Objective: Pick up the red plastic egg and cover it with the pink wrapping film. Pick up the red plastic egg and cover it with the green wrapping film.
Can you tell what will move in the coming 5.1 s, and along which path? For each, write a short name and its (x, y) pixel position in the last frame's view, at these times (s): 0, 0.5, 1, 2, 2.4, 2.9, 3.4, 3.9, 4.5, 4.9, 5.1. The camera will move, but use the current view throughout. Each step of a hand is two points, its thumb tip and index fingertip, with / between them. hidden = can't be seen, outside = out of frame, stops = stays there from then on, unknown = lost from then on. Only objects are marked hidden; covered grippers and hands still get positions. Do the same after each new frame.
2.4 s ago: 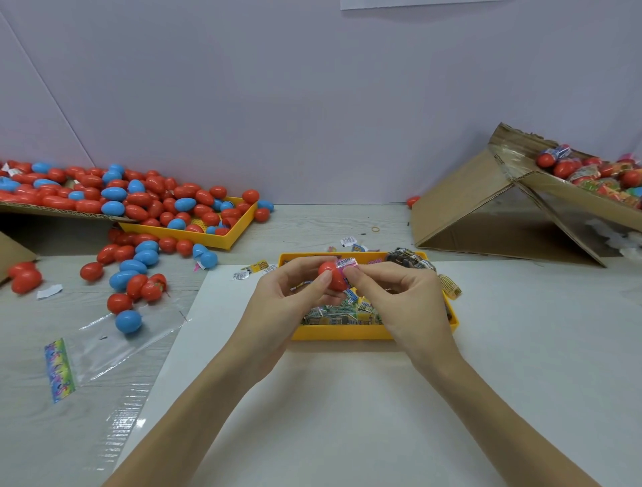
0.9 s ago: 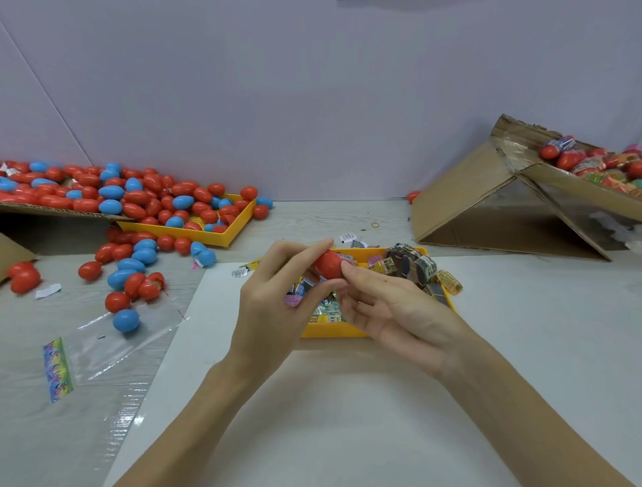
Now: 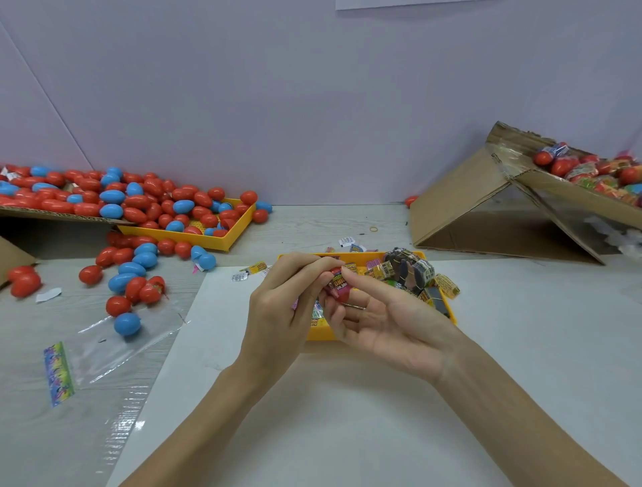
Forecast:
red plastic egg: (337, 284) (502, 149) hidden hidden hidden hidden hidden hidden hidden hidden hidden
pink wrapping film: (338, 285) (508, 146) hidden hidden hidden hidden hidden hidden hidden hidden hidden
red plastic egg: hidden hidden hidden (258, 234) (297, 277) (310, 279) (300, 285) (318, 280) (324, 279) (318, 279) (315, 275)
left hand: (315, 270)/(330, 256) (283, 248)/(298, 237) (229, 229)/(226, 226) (267, 236)/(262, 225) (314, 283)/(310, 254) (301, 266)/(309, 265) (298, 255)/(309, 268) (322, 283)/(328, 266) (316, 273)/(323, 269) (315, 270)/(318, 269) (309, 263)/(313, 264)
right hand: (339, 272)/(319, 290) (495, 157)/(447, 157) (399, 237)/(366, 249) (346, 278)/(331, 258) (347, 273)/(346, 281) (351, 277)/(335, 272) (343, 282)/(334, 249) (348, 277)/(344, 254) (355, 268)/(351, 255) (347, 271)/(345, 259) (352, 270)/(346, 254)

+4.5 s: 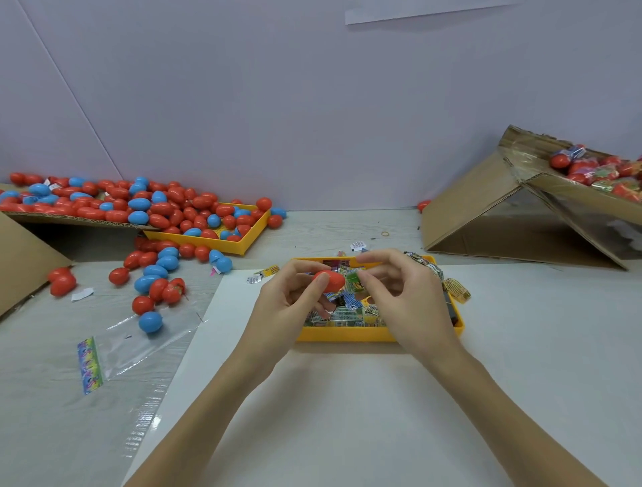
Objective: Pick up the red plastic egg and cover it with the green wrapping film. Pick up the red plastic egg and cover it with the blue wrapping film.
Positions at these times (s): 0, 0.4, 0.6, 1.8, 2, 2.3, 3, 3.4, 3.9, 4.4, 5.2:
red plastic egg: (331, 281) (326, 281) (323, 277) (326, 276) (332, 272) (335, 275) (337, 282) (376, 241) hidden hidden hidden
green wrapping film: (352, 278) (345, 279) (348, 283) (338, 280) (342, 273) (343, 278) (339, 282) (376, 239) hidden hidden hidden
left hand: (324, 275)/(330, 272) (322, 273)/(326, 272) (317, 266)/(321, 267) (326, 274)/(332, 255) (336, 287)/(334, 250) (331, 285)/(335, 251) (326, 282)/(341, 255) (313, 267)/(322, 241) (299, 266)/(309, 272) (227, 212)/(232, 203) (230, 217)/(223, 214)
right hand: (362, 271)/(358, 259) (353, 274)/(352, 263) (359, 273)/(353, 258) (341, 282)/(343, 271) (350, 274)/(347, 268) (352, 275)/(332, 275) (344, 276)/(327, 277) (382, 238)/(359, 241) (411, 234)/(387, 237) (367, 264)/(345, 279) (355, 281)/(343, 286)

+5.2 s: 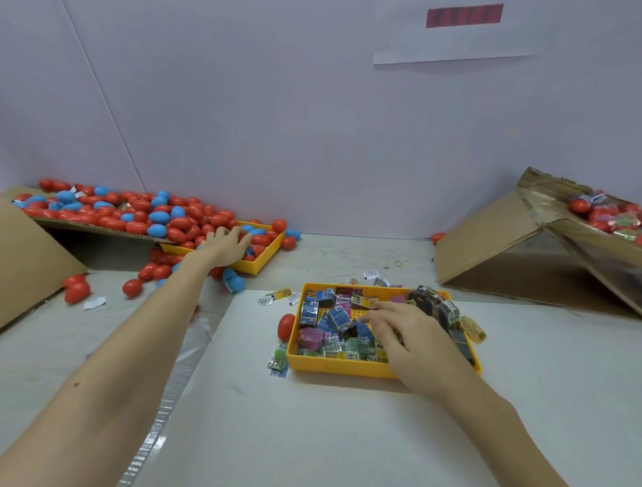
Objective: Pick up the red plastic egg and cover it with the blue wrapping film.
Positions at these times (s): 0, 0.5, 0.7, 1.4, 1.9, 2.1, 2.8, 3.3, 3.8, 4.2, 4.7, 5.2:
red plastic egg: hidden (241, 208) (280, 252) (351, 313) (328, 315) (325, 313) (341, 308) (361, 313) (360, 316) (356, 316) (357, 303) (358, 296)
left hand: (246, 236)/(239, 232) (257, 220)/(248, 204) (297, 243)/(290, 244) (357, 310)/(357, 291) (366, 315)/(362, 302) (367, 314)/(359, 300) (353, 311)/(355, 296) (360, 312)/(361, 288) (357, 310)/(372, 295) (357, 311)/(372, 295) (357, 310)/(362, 287) (363, 309)/(359, 275)
right hand: (371, 314)/(356, 317) (380, 305)/(369, 333) (381, 304)/(374, 315) (385, 318)/(381, 278) (367, 327)/(357, 286) (367, 328)/(356, 282) (390, 298)/(383, 305) (389, 295)/(385, 303) (387, 299)/(380, 307) (385, 301)/(375, 311) (369, 311)/(366, 302) (379, 303)/(362, 297)

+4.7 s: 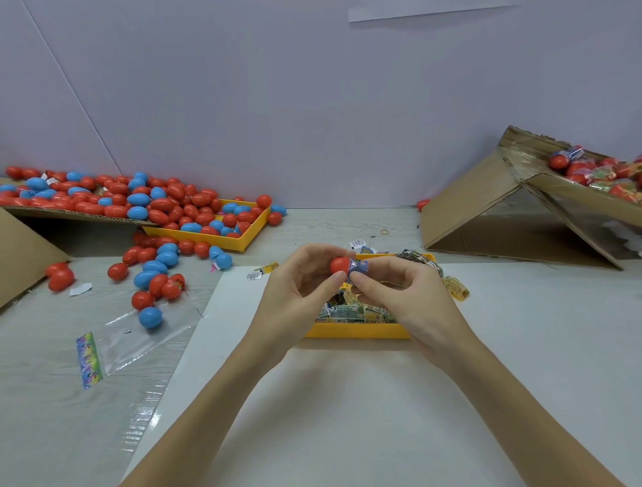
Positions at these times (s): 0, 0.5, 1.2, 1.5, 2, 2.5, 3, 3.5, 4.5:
red plastic egg: (342, 267) (342, 260) (341, 262) (344, 260) (348, 268) (353, 277) (490, 164) hidden hidden
blue wrapping film: (358, 267) (357, 261) (357, 263) (360, 262) (357, 277) (354, 279) (491, 164) hidden hidden
left hand: (342, 274)/(346, 251) (347, 272)/(342, 239) (335, 263)/(343, 241) (341, 267)/(345, 239) (345, 277)/(343, 236) (339, 272)/(348, 249) (313, 256)/(325, 253) (262, 246)/(264, 242) (247, 223)/(252, 214)
right hand: (354, 274)/(351, 266) (363, 265)/(347, 262) (360, 264)/(354, 258) (357, 267)/(352, 258) (356, 265)/(339, 275) (353, 264)/(338, 272) (487, 168)/(444, 159) (404, 238)/(380, 239) (366, 295)/(355, 295)

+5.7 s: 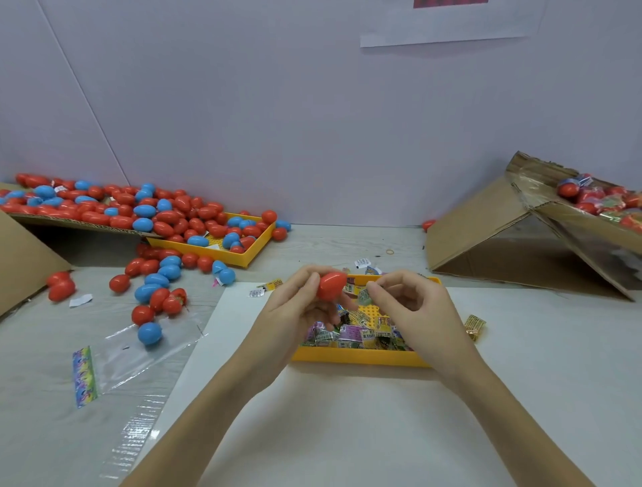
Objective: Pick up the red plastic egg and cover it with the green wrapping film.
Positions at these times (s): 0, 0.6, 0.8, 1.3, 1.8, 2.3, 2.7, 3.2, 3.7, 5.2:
red plastic egg: (332, 285) (336, 300) (332, 301) (329, 297) (351, 302) (354, 307) (347, 303) (345, 304) (341, 303) (338, 302)
green wrapping film: (366, 296) (365, 298) (358, 299) (355, 304) (387, 296) (366, 291) (362, 291) (362, 296) (358, 300) (357, 294)
left hand: (318, 274)/(344, 279) (359, 298)/(359, 289) (354, 298)/(356, 295) (346, 296)/(355, 289) (352, 308)/(358, 290) (357, 309)/(358, 293) (347, 302)/(357, 283) (346, 306)/(357, 285) (344, 303)/(357, 281) (344, 303)/(346, 273)
right hand: (369, 284)/(371, 294) (368, 279)/(354, 300) (378, 272)/(358, 299) (364, 312)/(345, 292) (381, 303)/(371, 283) (368, 292)/(365, 293) (366, 298)/(368, 303) (363, 297)/(365, 309) (358, 297)/(359, 309) (360, 292)/(357, 302)

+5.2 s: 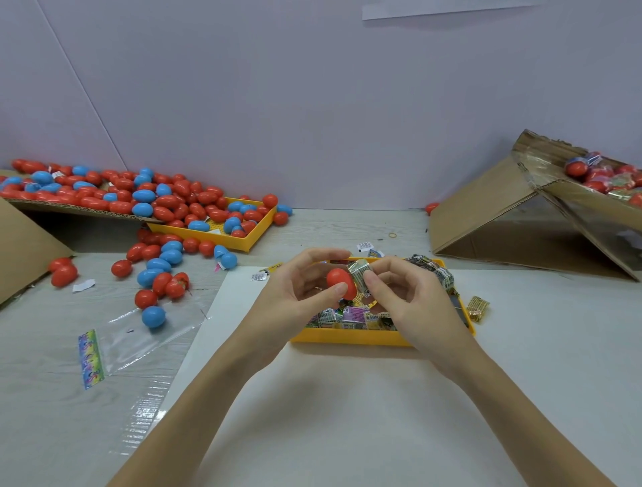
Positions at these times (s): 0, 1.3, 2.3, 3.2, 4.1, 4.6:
red plastic egg: (341, 283) (340, 278) (344, 274) (345, 272) (366, 288) (472, 144)
green wrapping film: (360, 275) (358, 276) (361, 271) (363, 271) (364, 287) (469, 142)
left hand: (347, 284)/(349, 254) (350, 286)/(353, 256) (354, 285)/(351, 258) (353, 284)/(350, 249) (350, 279)/(358, 259) (478, 138)/(455, 143)
right hand: (364, 273)/(361, 283) (357, 287)/(361, 270) (360, 276)/(364, 270) (359, 275)/(355, 271) (361, 268)/(340, 283) (397, 258)/(372, 274)

